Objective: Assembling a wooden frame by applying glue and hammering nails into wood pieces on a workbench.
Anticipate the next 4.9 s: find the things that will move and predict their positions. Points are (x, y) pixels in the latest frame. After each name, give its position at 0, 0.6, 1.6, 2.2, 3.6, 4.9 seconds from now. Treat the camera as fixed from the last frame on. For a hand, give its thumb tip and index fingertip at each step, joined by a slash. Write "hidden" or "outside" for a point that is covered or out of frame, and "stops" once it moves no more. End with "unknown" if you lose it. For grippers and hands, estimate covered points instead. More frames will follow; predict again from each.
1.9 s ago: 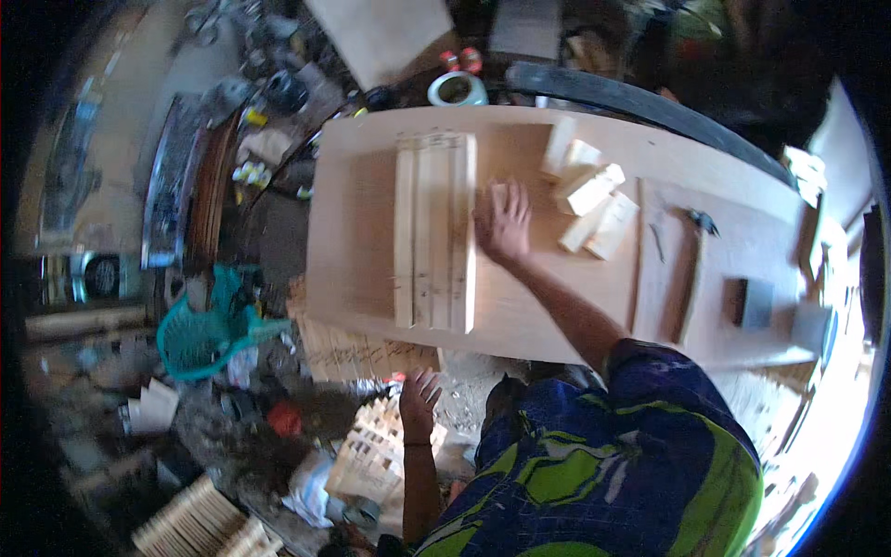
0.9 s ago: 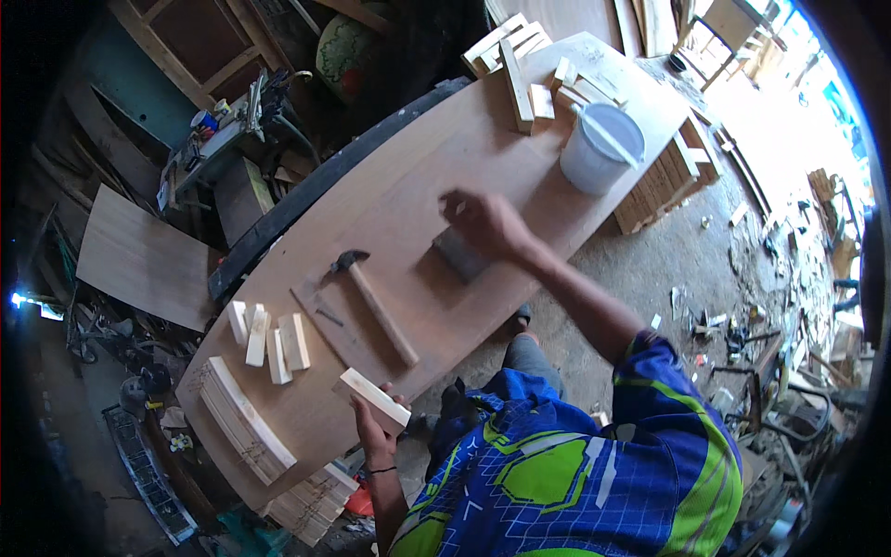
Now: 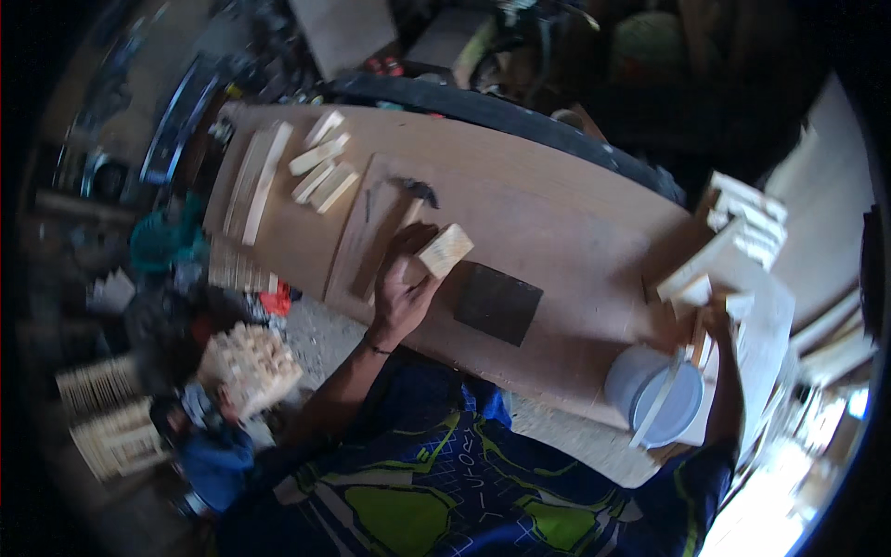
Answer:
wide short wooden block: (440, 255) (366, 282) (524, 330) (587, 341) (572, 362) (633, 390)
narrow short wooden block: (732, 305) (501, 205) (522, 310) (579, 320) (567, 338) (638, 368)
thin wooden glue stick: (657, 398) (657, 398) (657, 398) (652, 373) (654, 405) (652, 421)
left hand: (440, 263)/(433, 232) (377, 296)/(373, 257) (527, 338)/(518, 301) (577, 355)/(577, 320) (559, 377)/(561, 335) (616, 398)/(639, 361)
right hand: (704, 316)/(712, 298) (524, 215)/(532, 184) (567, 354)/(587, 333) (636, 395)/(645, 376) (655, 410)/(654, 408) (637, 439)/(651, 428)

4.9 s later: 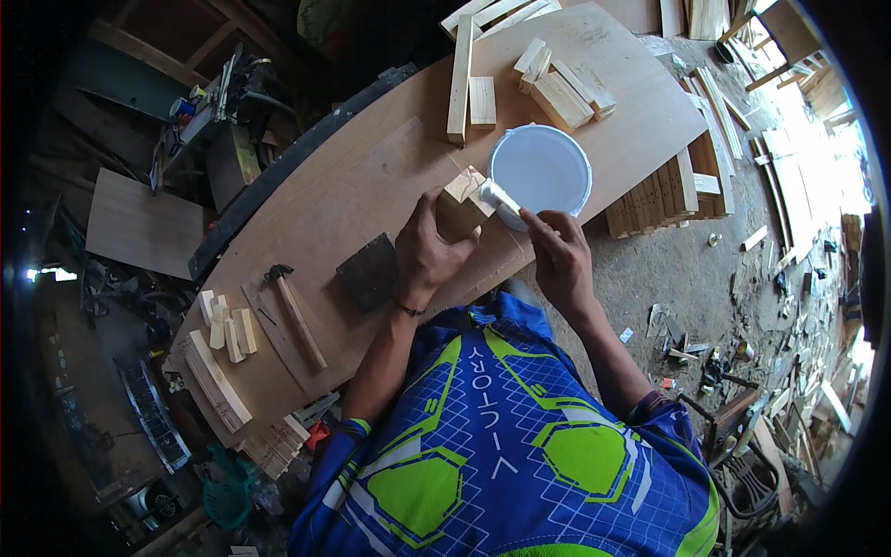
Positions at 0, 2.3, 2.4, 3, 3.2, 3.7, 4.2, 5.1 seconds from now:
wide short wooden block: (471, 210) (443, 252) (439, 251) (390, 205) (416, 183) (376, 204) (326, 243) (361, 266)
narrow short wooden block: (457, 194) (420, 229) (416, 229) (390, 202) (425, 187) (397, 194) (343, 218) (389, 216)
long wooden plank with nails: (214, 383) (214, 383) (214, 383) (214, 383) (214, 383) (228, 367) (210, 439) (242, 404)
thin wooden glue stick: (515, 209) (517, 168) (509, 165) (540, 174) stops
left hand: (476, 230)/(449, 189) (450, 268)/(427, 230) (445, 265)/(421, 232) (331, 287)/(338, 276) (215, 342)/(221, 337) (196, 336)/(197, 339) (190, 444)/(184, 448) (245, 396)/(226, 371)
right hand: (536, 235)/(523, 213) (525, 168)/(520, 151) (517, 170)/(512, 145) (392, 227)/(389, 194) (416, 201)/(414, 175) (380, 233)/(379, 186) (314, 248)/(326, 217) (368, 269)/(366, 251)

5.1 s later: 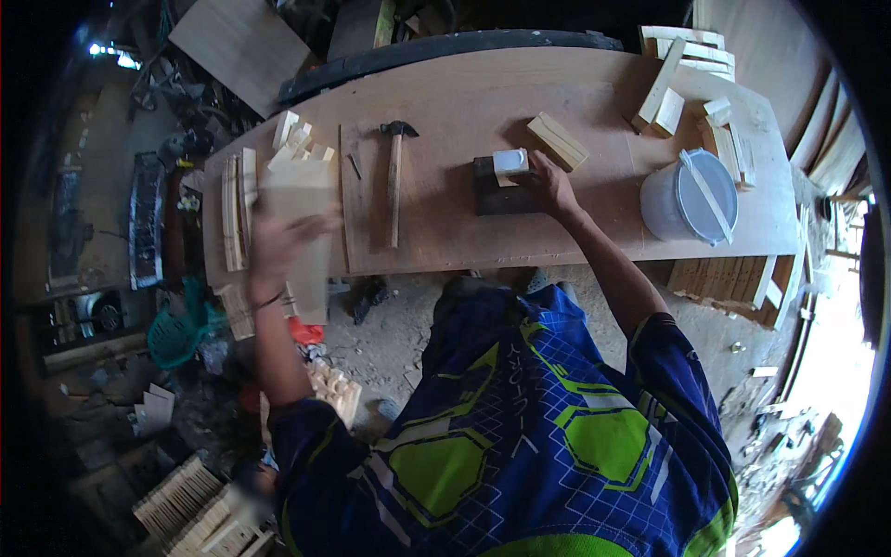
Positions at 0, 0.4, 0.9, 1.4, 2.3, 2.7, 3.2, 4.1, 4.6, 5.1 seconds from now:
long wooden plank with nails: (298, 234) (437, 210) (413, 172) (415, 171) (415, 166) (418, 163) (431, 161) (420, 164) (409, 164) (409, 158)
claw hammer with wooden handle: (395, 181) (395, 181) (395, 181) (395, 181) (395, 181) (400, 182) (509, 290) (582, 222) (582, 192) (770, 390)
left hand: (323, 222)/(308, 185) (476, 177)/(475, 155) (505, 166)/(487, 131) (505, 172)/(491, 137) (504, 173)/(496, 139) (513, 177)/(503, 143) (505, 173)/(497, 141) (502, 173)/(496, 141) (510, 173)/(503, 143) (512, 171)/(505, 140)
right hand: (517, 175)/(523, 159) (511, 176)/(517, 158) (509, 177)/(516, 158) (512, 177)/(518, 159) (439, 262)/(440, 244) (373, 187)/(384, 178) (498, 316)/(502, 303) (568, 246)/(580, 235) (574, 248)/(595, 223) (678, 345)/(682, 309)

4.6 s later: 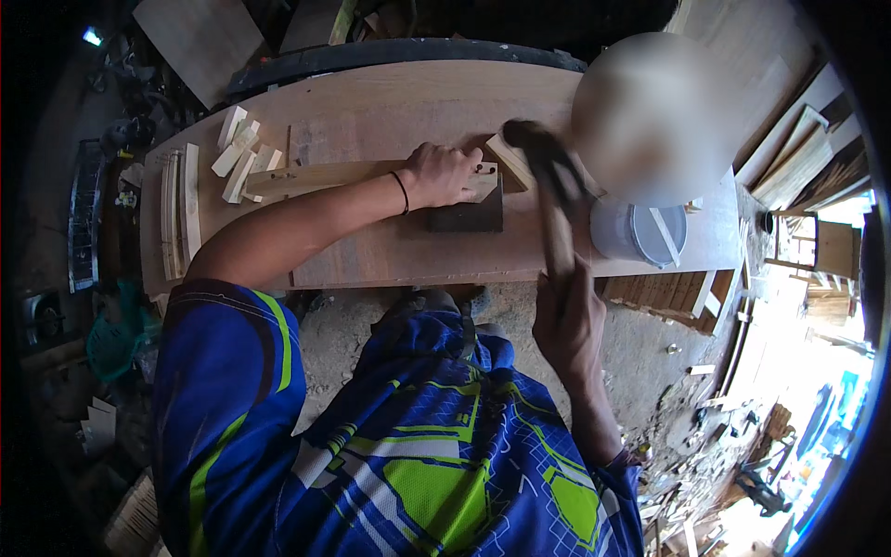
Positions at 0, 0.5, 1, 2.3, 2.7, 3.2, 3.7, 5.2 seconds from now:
wide short wooden block: hidden hidden hidden (512, 222) (511, 217) (469, 193) (473, 193) (477, 192)
long wooden plank with nails: (369, 177) (370, 170) (374, 166) (389, 262) (389, 251) (364, 170) (367, 166) (387, 141)
claw hammer with wooden handle: (557, 230) (717, 406) (742, 441) (550, 321) (543, 303) (513, 240) (552, 254) (781, 470)
left hand: (472, 193)/(467, 161) (473, 191)/(470, 159) (473, 193)/(472, 162) (457, 216)/(460, 192) (454, 217)/(454, 183) (456, 185)/(470, 155) (456, 187)/(470, 160) (432, 173)/(452, 141)
right hand: (541, 280)/(563, 257) (632, 366)/(635, 332) (552, 306)/(552, 291) (571, 319)/(543, 306) (549, 305)/(527, 295) (516, 266)/(537, 230) (544, 272)/(568, 234) (657, 343)/(672, 313)

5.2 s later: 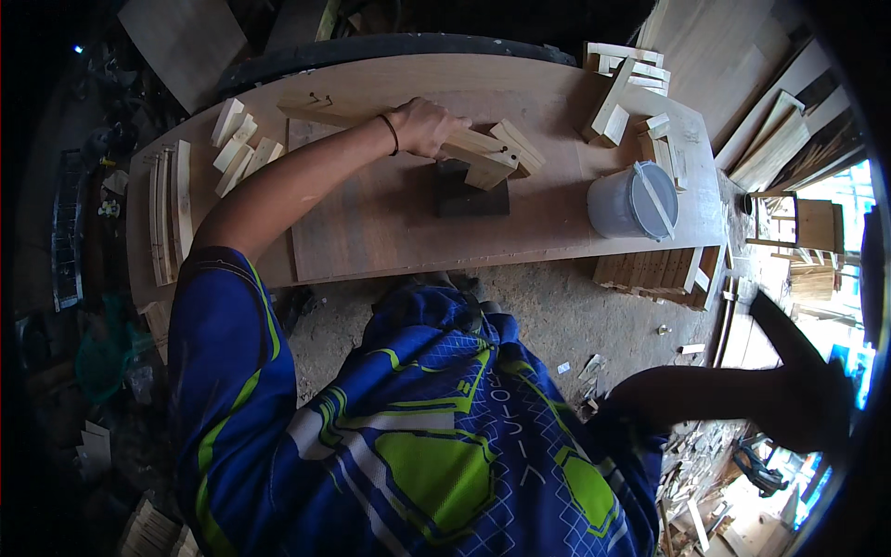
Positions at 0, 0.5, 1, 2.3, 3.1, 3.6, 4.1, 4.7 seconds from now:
wide short wooden block: (487, 173) (484, 175) (484, 172) hidden (351, 219) (347, 266) (329, 206) (346, 203)
narrow short wooden block: (519, 146) (519, 146) (519, 146) (526, 133) (541, 171) (529, 176) (472, 169) (471, 174)
long wooden plank with nails: (397, 125) (394, 124) (396, 130) (373, 151) (425, 151) (390, 153) (402, 140) (417, 149)
claw hammer with wooden handle: (810, 365) (541, 254) (765, 298) (565, 177) stops
left hand: (443, 155)/(461, 124) (444, 155)/(460, 128) (442, 155)/(458, 123) (294, 175)/(311, 177) (431, 173)/(422, 133) (408, 161)/(406, 143) (425, 164)/(417, 121) (439, 169)/(436, 130)
right hand: (675, 292)/(683, 264) (528, 285)/(539, 285) (634, 253)/(639, 232) (519, 139)/(531, 129) (534, 178)/(542, 156) (507, 183)/(533, 164) (471, 174)/(477, 156) (469, 172)/(474, 156)

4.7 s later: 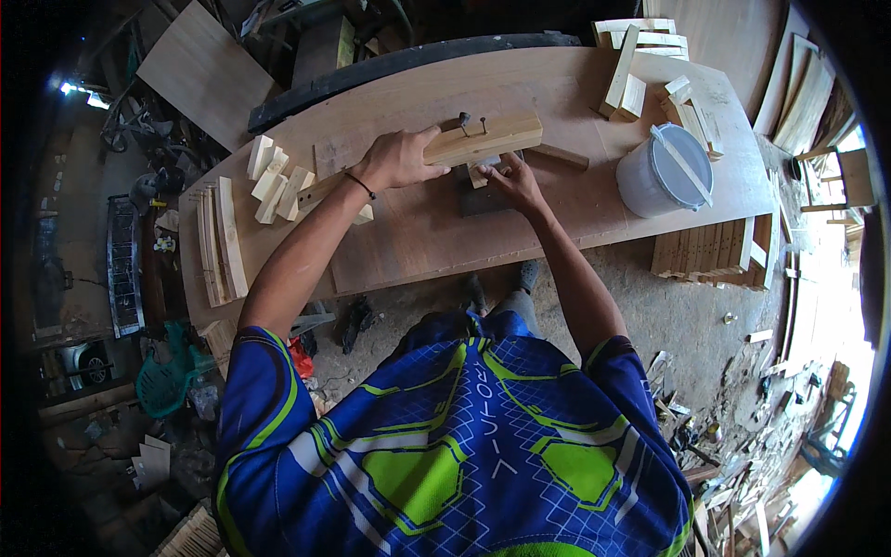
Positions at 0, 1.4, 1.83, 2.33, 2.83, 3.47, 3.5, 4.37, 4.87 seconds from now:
long wooden plank with nails: (420, 153) (420, 163) (421, 161) (414, 165) (421, 166) stops
claw hammer with wooden handle: (542, 149) (542, 149) (542, 149) (542, 149) (528, 144) (563, 100) (572, 102) (664, 287) (497, 206)
right hand: (480, 169)/(486, 152) (480, 167)/(484, 162) (480, 168)/(488, 169) (521, 160)/(523, 139) (552, 170)/(554, 154) (596, 170)/(599, 165) (596, 183)/(600, 175) (594, 262)/(597, 236) (572, 269)/(578, 261)

